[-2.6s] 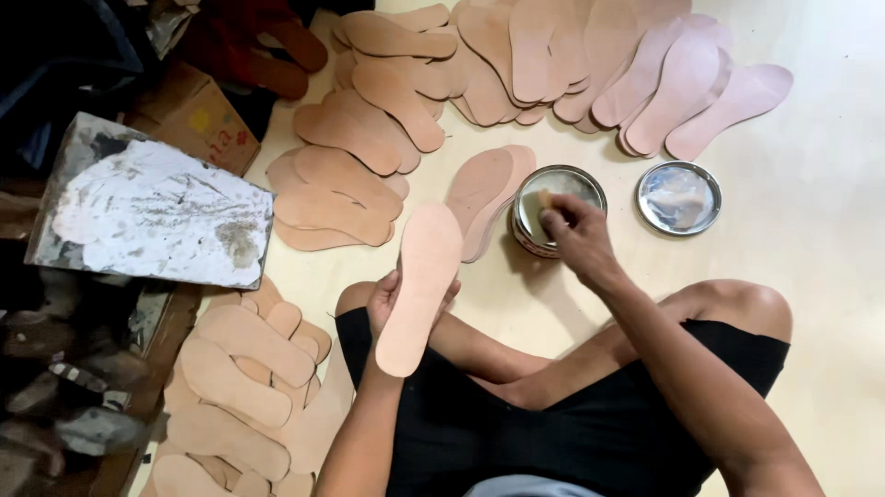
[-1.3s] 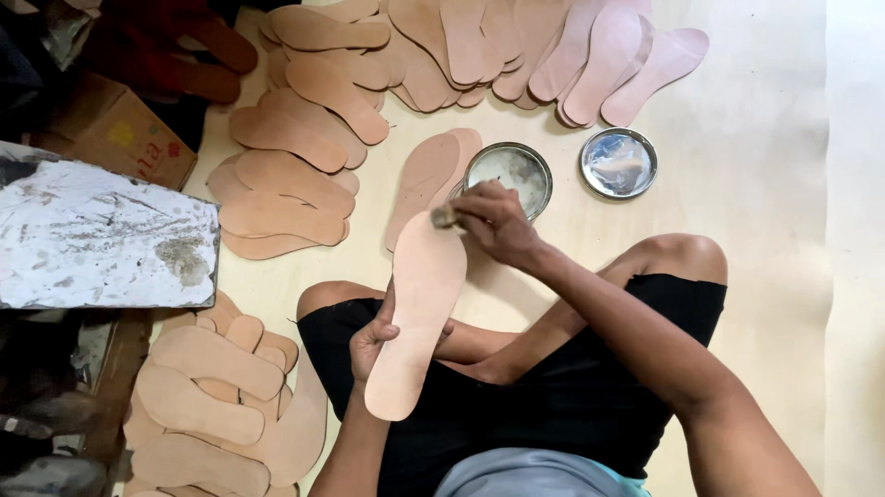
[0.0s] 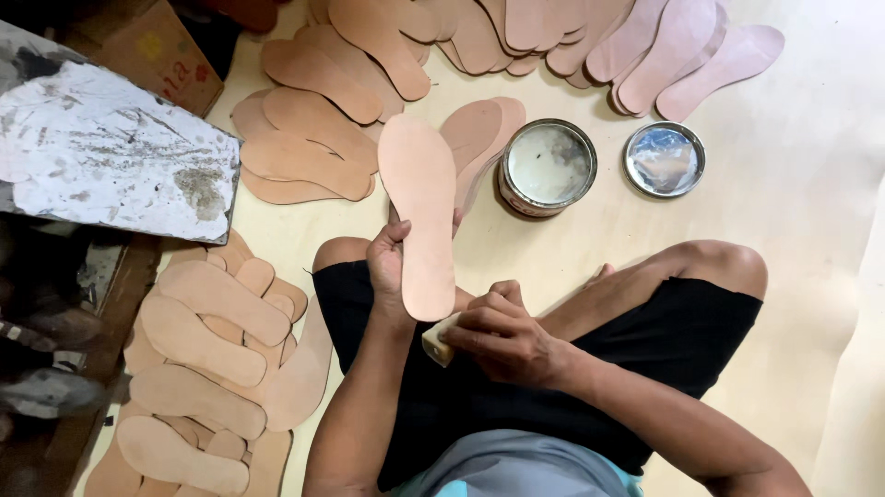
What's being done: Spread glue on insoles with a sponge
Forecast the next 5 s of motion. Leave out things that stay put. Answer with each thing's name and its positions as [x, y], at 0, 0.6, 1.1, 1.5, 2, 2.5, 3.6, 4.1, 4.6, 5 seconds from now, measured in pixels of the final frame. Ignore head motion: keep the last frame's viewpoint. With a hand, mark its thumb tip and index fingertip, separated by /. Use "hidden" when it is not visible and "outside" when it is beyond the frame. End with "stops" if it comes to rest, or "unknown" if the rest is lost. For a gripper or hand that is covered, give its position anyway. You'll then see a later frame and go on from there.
yellowish sponge: [440, 341] [501, 180] [518, 173] [528, 169] [537, 165] [545, 158] [413, 272] [444, 274] stops
tan insole: [422, 217] [435, 296] [187, 446] outside [149, 462] stops
tan insole: [467, 142] [467, 142] [467, 142] [467, 142] [467, 142] [442, 158] [424, 284] [420, 291] stops
left hand: [411, 223]/[397, 182] [417, 309]/[422, 245] [229, 439]/[204, 418] outside [362, 236]/[349, 199] [446, 191]/[431, 156] [404, 297]/[426, 257] [399, 316]/[420, 256] [405, 312]/[424, 257] [399, 317]/[419, 268]
right hand: [451, 329]/[443, 329] [516, 195]/[517, 189] unknown

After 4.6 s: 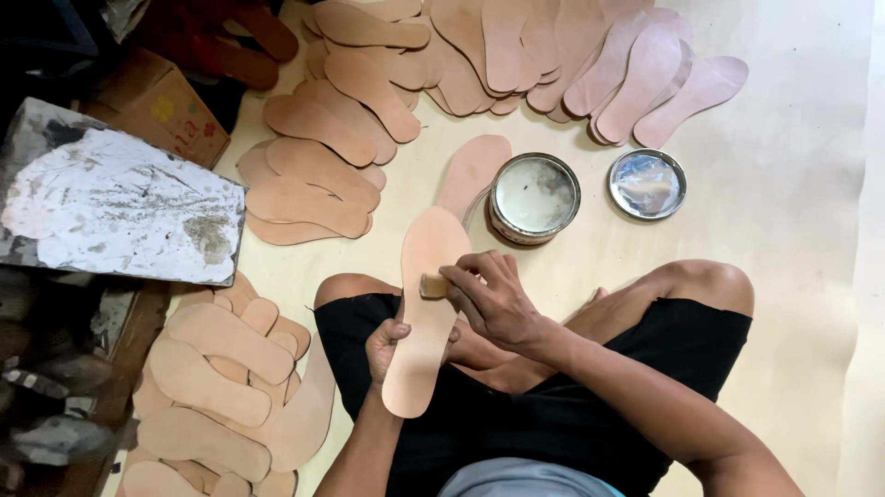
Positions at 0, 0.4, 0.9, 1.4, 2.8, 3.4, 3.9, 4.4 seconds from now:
yellowish sponge: [434, 286] [436, 289] [432, 260] [409, 358] [546, 224] [547, 226] [518, 199] [541, 170]
tan insole: [425, 312] [422, 317] [430, 307] [422, 268] [230, 436] [245, 413] [270, 394] [270, 394]
left hand: [407, 331]/[424, 278] [402, 336]/[420, 289] [410, 320]/[427, 282] [403, 266]/[413, 240] [241, 448]/[222, 439] [228, 437]/[222, 404] [382, 252]/[372, 219] [459, 206]/[440, 169]
right hand: [452, 290]/[443, 278] [451, 287]/[445, 272] [450, 257]/[444, 250] [431, 353]/[416, 351] [551, 223]/[547, 221] [554, 220]/[553, 216] [523, 199]/[520, 191] [536, 180]/[537, 173]

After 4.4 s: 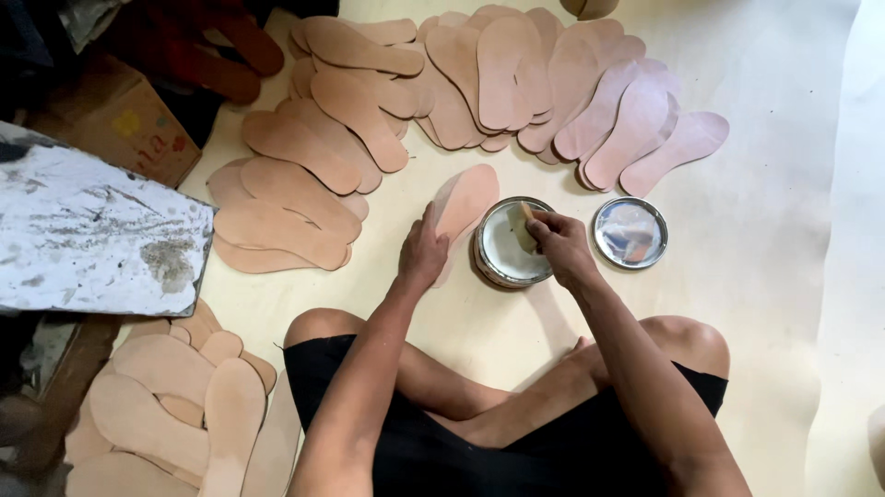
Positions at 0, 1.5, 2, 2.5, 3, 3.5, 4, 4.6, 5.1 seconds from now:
yellowish sponge: [528, 215] [431, 299] [465, 265] [391, 408] [399, 393] [420, 338] [409, 359] [470, 282] [547, 269]
tan insole: [460, 210] [400, 370] [411, 365] [413, 336] [390, 313] [406, 337] [416, 372] [436, 382] [211, 405]
left hand: [443, 244]/[426, 205] [382, 359]/[402, 325] [383, 362]/[400, 329] [373, 314]/[395, 288] [365, 304]/[373, 276] [374, 326]/[378, 288] [381, 360]/[400, 324] [406, 367]/[429, 333] [180, 421]/[172, 387]
right hand: [524, 226]/[524, 218] [457, 298]/[449, 291] [480, 270]/[474, 266] [403, 407]/[397, 408] [411, 423]/[407, 417] [435, 342]/[432, 341] [428, 368]/[427, 348] [496, 286]/[492, 279] [551, 262]/[551, 259]

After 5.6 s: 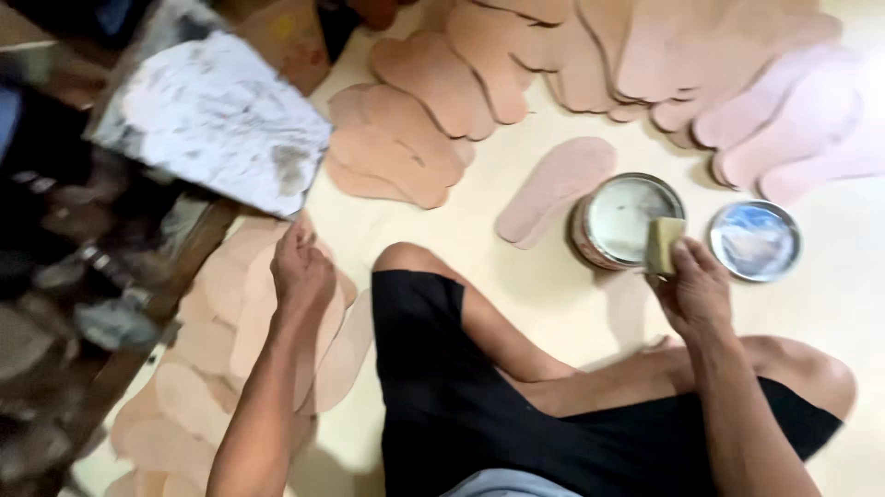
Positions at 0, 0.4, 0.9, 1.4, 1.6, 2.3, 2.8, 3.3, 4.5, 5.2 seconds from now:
yellowish sponge: [664, 244] [629, 210] [635, 209] [569, 220] [509, 283] [552, 283] [621, 215] [494, 334] [574, 239] [669, 279]
tan insole with brown mark: [553, 189] [566, 178] [533, 199] [498, 275] [501, 294] [518, 311] [517, 321] [531, 276] [532, 342] [229, 306]
left hand: [310, 251]/[298, 222] [539, 218]/[538, 189] [528, 217]/[520, 184] [464, 287]/[490, 247] [468, 308]/[495, 266] [482, 324]/[512, 273] [482, 325]/[510, 291] [460, 254]/[517, 239] [485, 354]/[522, 297] [211, 317]/[229, 290]
right hand: [677, 245]/[682, 243] [631, 220]/[638, 203] [635, 221]/[631, 209] [581, 238]/[597, 207] [530, 284]/[526, 274] [599, 271]/[589, 266] [625, 235]/[618, 228] [508, 334]/[500, 335] [589, 241]/[586, 235] [679, 278]/[678, 268]

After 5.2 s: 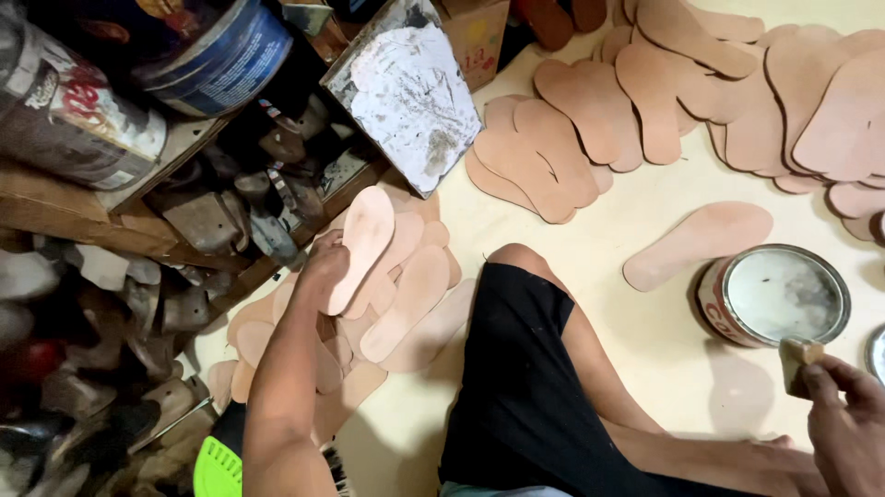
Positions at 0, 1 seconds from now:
yellowish sponge: [799, 366] [798, 330]
tan insole with brown mark: [359, 248] [335, 272]
left hand: [338, 254]/[356, 237] [538, 232]/[547, 202]
right hand: [814, 367]/[814, 357] [813, 333]/[816, 325]

